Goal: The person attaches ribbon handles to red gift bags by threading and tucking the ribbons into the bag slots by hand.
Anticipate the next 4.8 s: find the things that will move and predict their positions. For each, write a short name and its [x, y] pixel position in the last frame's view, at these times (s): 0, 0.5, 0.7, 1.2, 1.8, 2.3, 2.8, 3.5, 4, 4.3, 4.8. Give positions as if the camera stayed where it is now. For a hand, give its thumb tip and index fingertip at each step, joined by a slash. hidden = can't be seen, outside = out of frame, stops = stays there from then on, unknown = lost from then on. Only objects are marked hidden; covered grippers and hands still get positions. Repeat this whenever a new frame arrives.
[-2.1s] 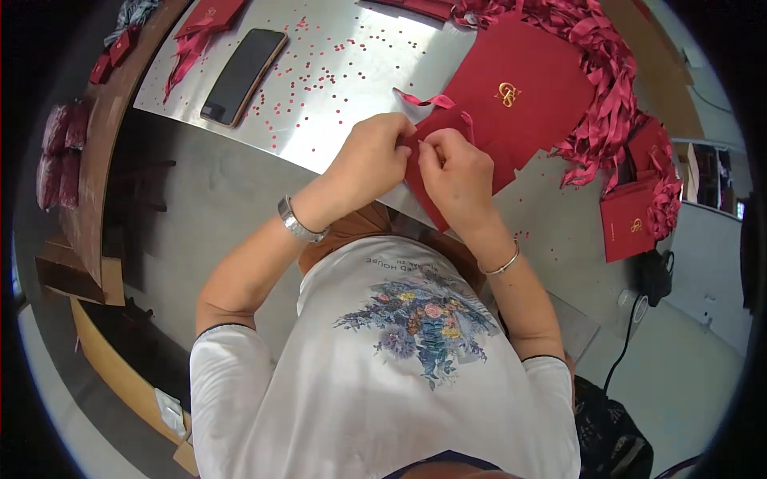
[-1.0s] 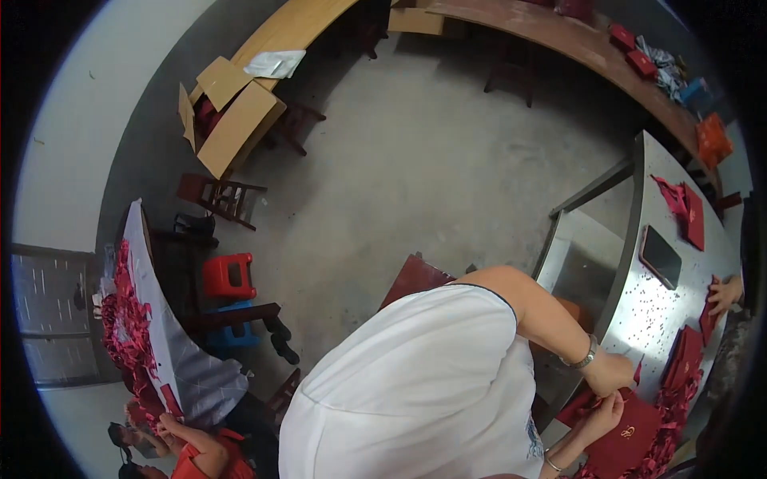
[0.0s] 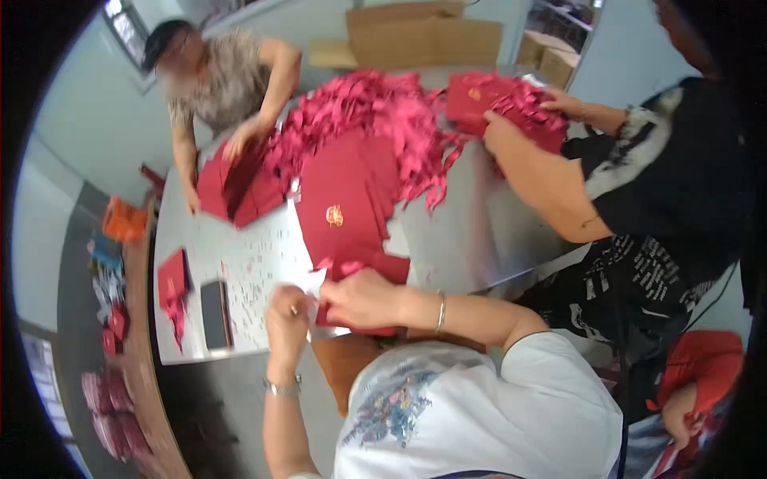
red gift bag with gold logo: [363, 293] [358, 288] [355, 279] [372, 297] [375, 288] [376, 290] [383, 298] [370, 292] [370, 289] [369, 291] [365, 284]
pink satin ribbon: [339, 268] [361, 277] [354, 273] [335, 279] [335, 277] [324, 278] [336, 275] [348, 279] [347, 275] [345, 278] [332, 272]
left hand: [303, 298]/[303, 299] [296, 284]/[296, 281] [293, 280]/[294, 276] [306, 298]/[306, 296] [293, 277]/[295, 276] [274, 266]/[276, 264] [350, 281]/[344, 280] [328, 263]/[328, 250] [318, 250]/[320, 248] [327, 264]/[320, 261] [336, 280]/[325, 269]
right hand: [333, 311]/[330, 296] [372, 277]/[364, 256] [376, 277]/[366, 262] [352, 277]/[355, 276] [350, 278]/[341, 247] [344, 283]/[343, 273] [359, 263]/[353, 254] [371, 265]/[365, 254] [370, 264]/[364, 254] [373, 265]/[367, 254] [386, 263]/[386, 246]

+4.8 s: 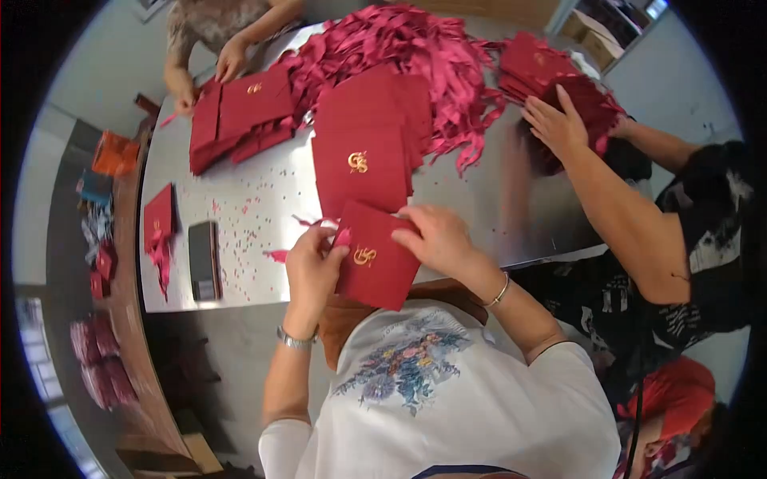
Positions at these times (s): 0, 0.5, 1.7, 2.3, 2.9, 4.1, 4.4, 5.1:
red gift bag with gold logo: [375, 255] [353, 247] [357, 258] [363, 265] [367, 267] [364, 274] [367, 270] [368, 269]
pink satin ribbon: [339, 238] [294, 216] [311, 197] [310, 203] [309, 210] [308, 218] [301, 217] [307, 220]
pink satin ribbon: hidden hidden [438, 215] [443, 221] [442, 221] [452, 216] [451, 218] [356, 239]
left hand: [343, 248]/[332, 234] [314, 258]/[293, 228] [342, 237]/[334, 217] [346, 239]/[341, 222] [344, 241]/[340, 231] [340, 241]/[343, 233] [340, 242]/[346, 235] [275, 249]/[270, 237]
right hand: [401, 234]/[402, 215] [368, 293]/[354, 274] [363, 230]/[364, 223] [351, 227]/[363, 229] [356, 231]/[368, 232] [352, 245]/[362, 241] [351, 246]/[362, 241] [362, 246]/[370, 240]

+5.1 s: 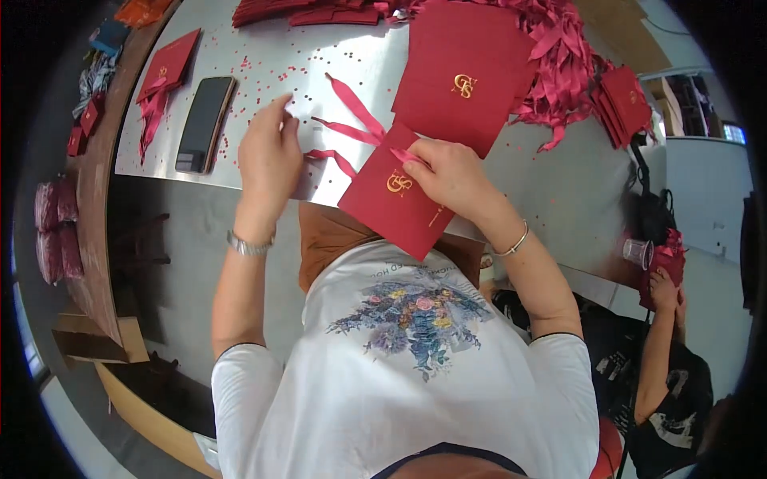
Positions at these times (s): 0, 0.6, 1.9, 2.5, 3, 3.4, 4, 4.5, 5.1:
pink satin ribbon: [403, 154] [446, 166] [415, 152] [411, 150] [410, 148] [414, 148] [413, 146] [407, 150] [414, 159]
left hand: [303, 129]/[302, 113] [357, 183]/[347, 173] [354, 181]/[352, 167] [352, 183]/[350, 177] [350, 180]/[349, 170] [351, 178]/[346, 167] [351, 180]/[344, 167] [349, 179]/[351, 177] [345, 180]/[347, 177]
right hand: [408, 165]/[417, 162] [508, 214]/[502, 195] [376, 182]/[381, 175] [364, 176]/[367, 174] [365, 180]/[369, 173] [372, 180]/[378, 177] [365, 175]/[364, 171] [361, 179]/[365, 168] [365, 192]/[371, 180]

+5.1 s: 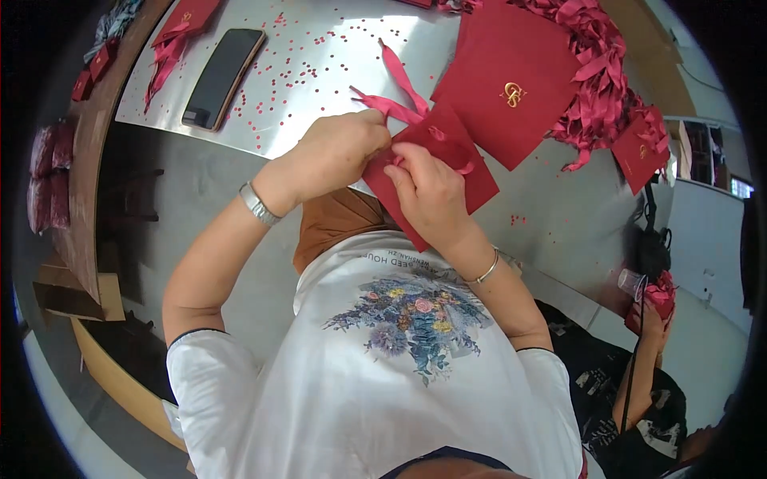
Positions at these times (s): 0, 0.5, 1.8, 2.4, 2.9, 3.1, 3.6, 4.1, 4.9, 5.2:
red gift bag with gold logo: [431, 174] [428, 170] [423, 170] [413, 164] [485, 209] [523, 209] [634, 173] stops
red gift bag with gold logo: [507, 98] [507, 98] [507, 98] [507, 98] [507, 98] [507, 98] [497, 108] [474, 148] [454, 192] [455, 200]
pink satin ribbon: [401, 78] [400, 75] [416, 94] [404, 66] [475, 133] [543, 159] hidden hidden hidden hidden
pink satin ribbon: [447, 146] [440, 148] [401, 137] [383, 129] [450, 174] [517, 189] hidden hidden hidden hidden
pink satin ribbon: hidden hidden hidden hidden hidden hidden [585, 157] [590, 164] [569, 164] [565, 176]
left hand: [369, 154]/[372, 151] [362, 152]/[371, 149] [388, 79]/[394, 78] [352, 157]/[341, 150] [389, 180]/[377, 171] [468, 184]/[472, 174] [501, 88]/[523, 64] [484, 127]/[490, 103] [465, 153]/[473, 143] [474, 156]/[477, 152]
right hand: [390, 170]/[399, 158] [413, 177]/[426, 164] [402, 190]/[412, 166] [393, 189]/[402, 168] [498, 201]/[536, 174] [552, 224]/[553, 210] [643, 186]/[650, 192] [558, 179]/[558, 174] [484, 157]/[488, 158] [482, 159]/[485, 165]

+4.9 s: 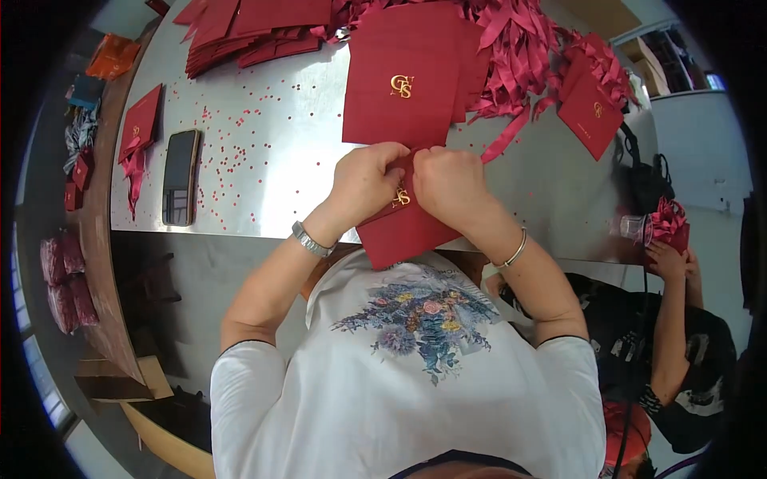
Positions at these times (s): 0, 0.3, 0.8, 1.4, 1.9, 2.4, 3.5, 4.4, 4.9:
red gift bag with gold logo: [404, 211] [406, 218] [402, 220] [399, 220] [411, 217] [394, 221] [414, 211] [419, 211] [419, 217]
pink satin ribbon: [503, 140] [503, 154] [502, 153] [428, 183] [475, 196] [512, 225] [423, 169] [417, 169] [426, 176]
left hand: [400, 171]/[405, 159] [406, 172]/[409, 167] [400, 175]/[403, 173] [333, 170]/[336, 162] [365, 195]/[363, 182] [353, 198]/[347, 191] [364, 199]/[363, 192] [368, 196]/[366, 195] [372, 194]/[375, 192]
right hand: [419, 168]/[424, 167] [417, 171]/[425, 174] [414, 199]/[433, 191] [416, 202]/[436, 176] [521, 234]/[522, 202] [533, 277]/[527, 246] [382, 196]/[391, 193] [381, 196]/[389, 191] [376, 210]/[385, 192]

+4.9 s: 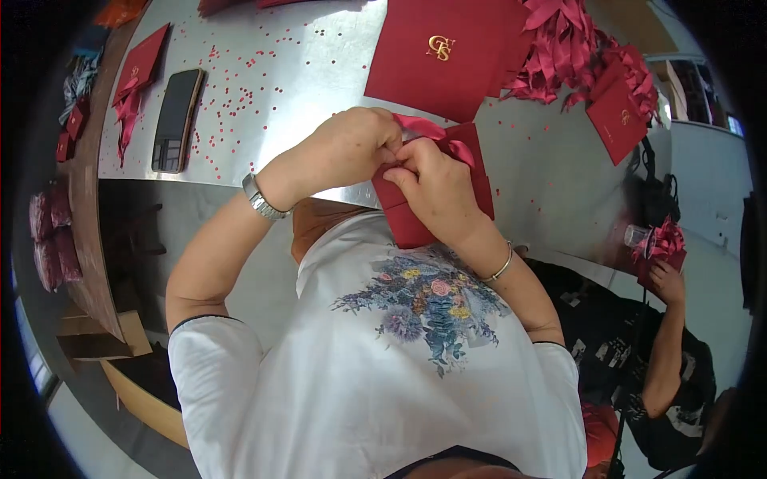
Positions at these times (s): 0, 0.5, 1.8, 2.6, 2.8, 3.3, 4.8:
red gift bag with gold logo: [434, 186] [421, 176] [414, 176] [419, 174] [419, 174] [417, 181] [426, 155]
pink satin ribbon: [449, 144] [436, 176] [404, 141] [409, 138] [408, 137] [403, 142] [421, 74]
left hand: [387, 154]/[390, 152] [364, 136]/[368, 133] [381, 81]/[388, 72] [376, 162]/[381, 150] [361, 142]/[364, 135] [356, 128]/[357, 124] [376, 120]/[385, 109]
right hand: [388, 173]/[401, 154] [423, 210]/[469, 154] [419, 213]/[432, 173] [422, 211]/[432, 173] [423, 209]/[433, 171] [422, 216]/[432, 178] [604, 127]/[595, 124]

